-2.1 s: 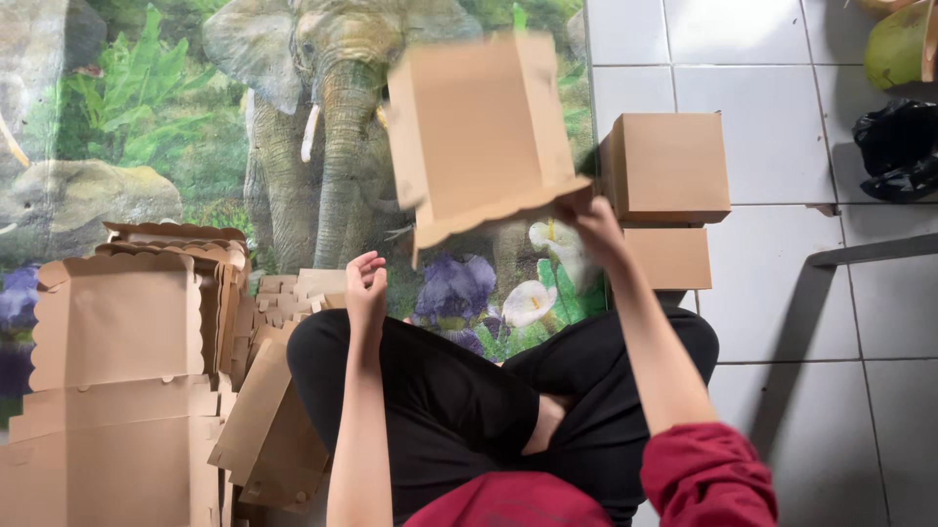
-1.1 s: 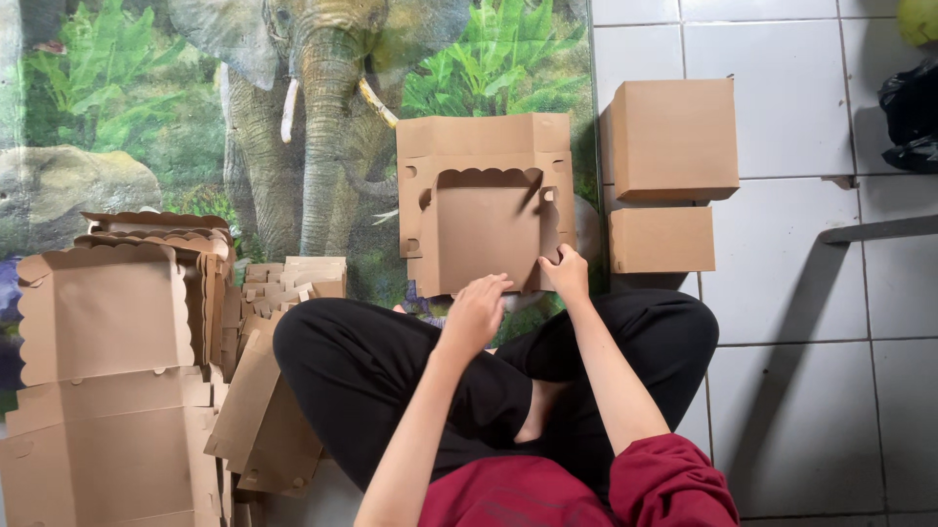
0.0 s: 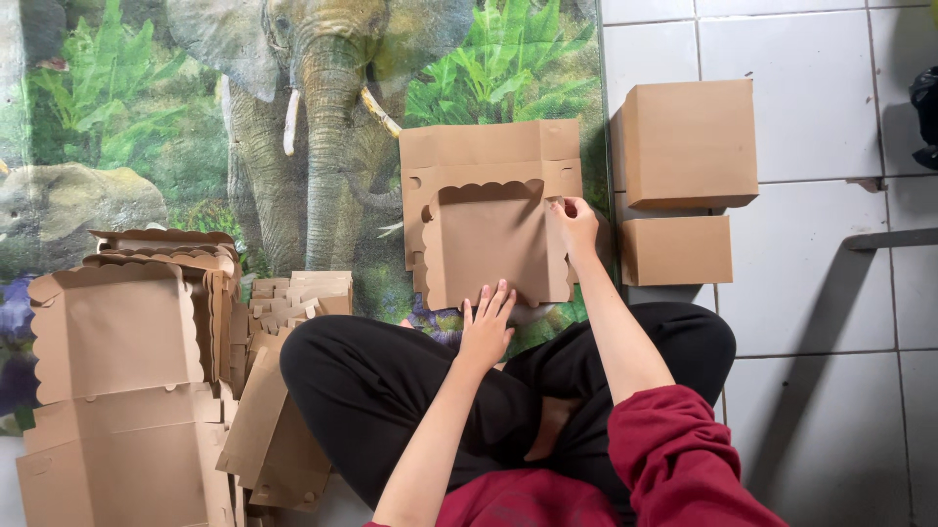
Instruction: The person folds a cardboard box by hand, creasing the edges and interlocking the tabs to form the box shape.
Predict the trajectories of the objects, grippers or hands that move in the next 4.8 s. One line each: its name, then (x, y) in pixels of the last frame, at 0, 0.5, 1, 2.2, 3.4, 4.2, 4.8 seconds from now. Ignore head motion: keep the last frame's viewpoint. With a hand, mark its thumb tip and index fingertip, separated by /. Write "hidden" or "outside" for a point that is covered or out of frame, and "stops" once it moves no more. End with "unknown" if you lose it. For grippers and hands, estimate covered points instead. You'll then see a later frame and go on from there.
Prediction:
right hand: (553, 205)/(561, 200) (546, 223)/(545, 194) (504, 248)/(525, 213) (509, 289)/(528, 259) (540, 338)/(534, 296) (541, 292)/(534, 245) (543, 251)/(536, 211)

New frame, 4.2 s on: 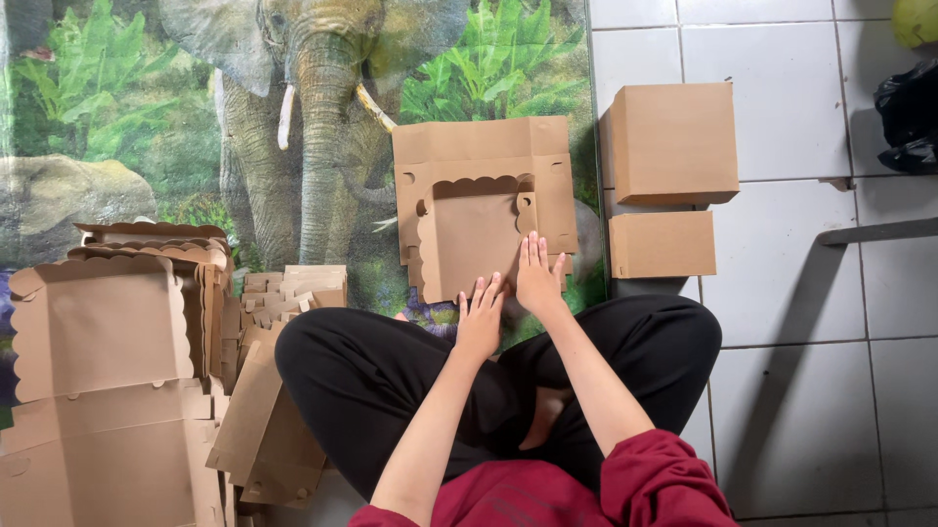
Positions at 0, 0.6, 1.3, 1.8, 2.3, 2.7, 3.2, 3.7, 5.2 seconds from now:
left hand: (493, 325)/(506, 288) (493, 324)/(507, 287) (498, 319)/(503, 286) (438, 297)/(437, 277) (455, 305)/(455, 275) (464, 319)/(464, 280) (452, 312)/(454, 310) (454, 314)/(460, 295) (443, 329)/(448, 304)
right hand: (533, 286)/(526, 240) (534, 246)/(527, 207) (525, 306)/(523, 271) (528, 318)/(526, 278) (530, 329)/(528, 280) (504, 309)/(483, 276) (451, 287)/(445, 255) (456, 248)/(436, 216) (462, 325)/(445, 293)

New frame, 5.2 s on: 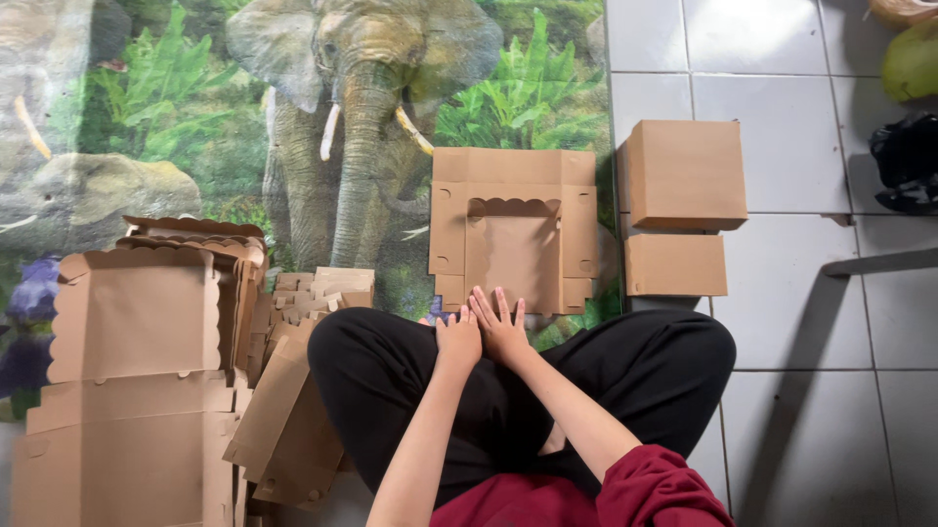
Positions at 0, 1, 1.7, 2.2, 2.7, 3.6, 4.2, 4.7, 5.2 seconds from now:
left hand: (467, 334)/(471, 312) (460, 324)/(464, 304) (470, 322)/(466, 305) (473, 324)/(466, 308) (470, 325)/(466, 306) (467, 326)/(463, 307) (499, 335)/(512, 298) (495, 322)/(470, 283) (511, 336)/(486, 297)
right hand: (484, 331)/(470, 300) (471, 305)/(469, 267) (481, 287)/(466, 255) (480, 269)/(461, 226) (484, 285)/(462, 248) (499, 348)/(478, 320) (519, 329)/(515, 297) (558, 325)/(564, 273) (565, 328)/(563, 290)

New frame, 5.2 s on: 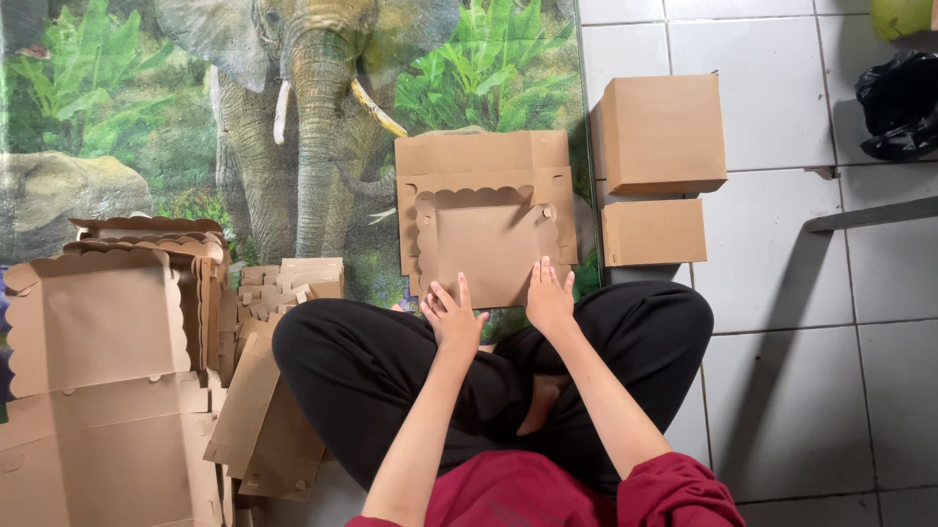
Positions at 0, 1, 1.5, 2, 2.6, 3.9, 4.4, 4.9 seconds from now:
left hand: (487, 315)/(459, 277) (501, 295)/(455, 277) (502, 295)/(455, 277) (501, 296)/(455, 277) (501, 296)/(453, 277) (487, 297)/(449, 273) (494, 289)/(449, 271) (495, 288)/(449, 270)
right hand: (542, 302)/(538, 263) (532, 236)/(533, 196) (533, 240)/(534, 199) (530, 228)/(532, 191) (528, 240)/(534, 201) (409, 214)/(420, 205) (424, 209)/(430, 198) (446, 207)/(433, 187)

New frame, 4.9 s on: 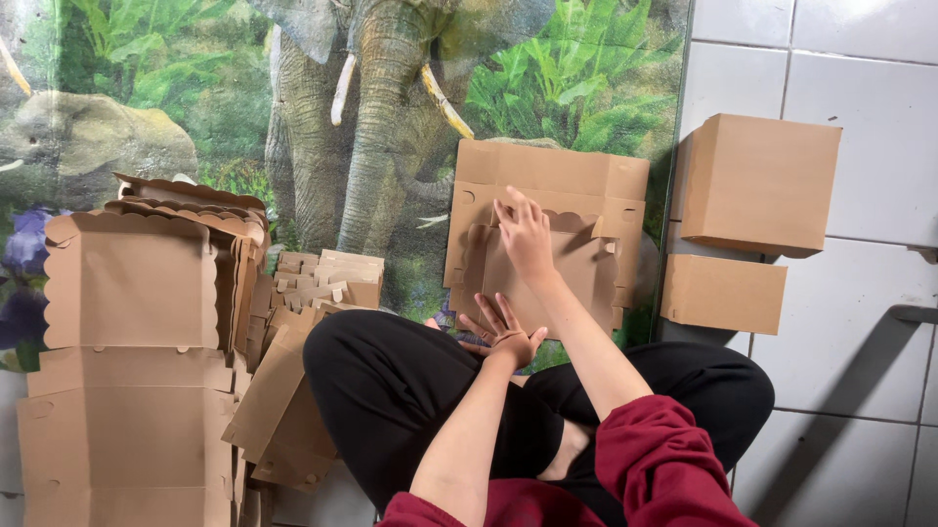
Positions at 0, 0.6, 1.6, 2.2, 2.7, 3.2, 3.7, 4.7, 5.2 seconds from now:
left hand: (544, 327)/(498, 296) (533, 335)/(497, 298) (529, 337)/(515, 301) (516, 335)/(500, 302) (546, 330)/(499, 300) stops
right hand: (505, 226)/(496, 205) (507, 251)/(493, 221) (493, 286)/(496, 235) (500, 282)/(485, 224) (584, 280)/(583, 224) (567, 234)/(577, 199) (549, 252)/(532, 230) (508, 270)/(502, 233) (537, 284)/(526, 237)

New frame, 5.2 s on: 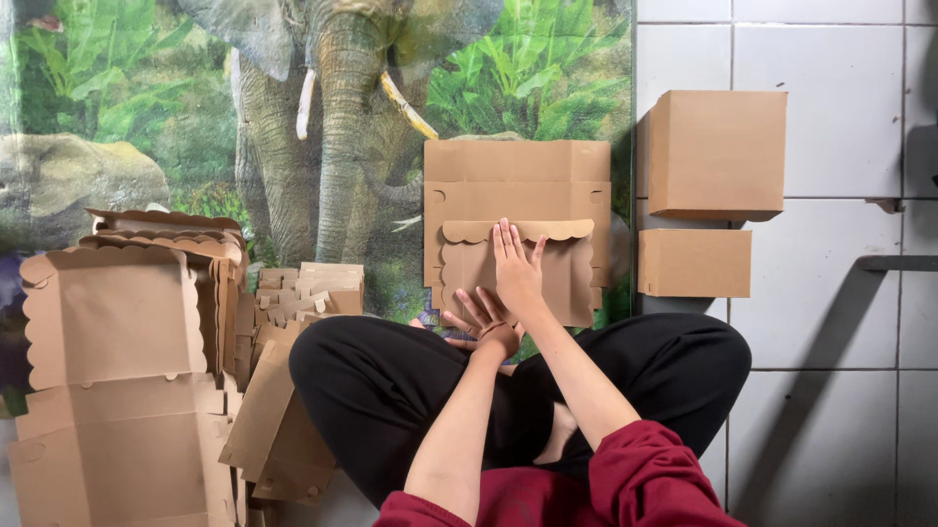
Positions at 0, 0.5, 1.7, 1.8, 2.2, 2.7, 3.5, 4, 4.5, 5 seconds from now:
left hand: (520, 318)/(478, 291) (529, 318)/(479, 293) (506, 318)/(490, 291) (505, 322)/(497, 300) (521, 319)/(478, 293) stops
right hand: (513, 272)/(496, 227) (554, 277)/(540, 233) (463, 255)/(455, 221) (462, 253)/(450, 220) (515, 277)/(505, 231) (546, 263)/(559, 220) (478, 283)/(476, 231) (558, 292)/(552, 237) (555, 281)/(562, 232) (491, 279)/(487, 228)

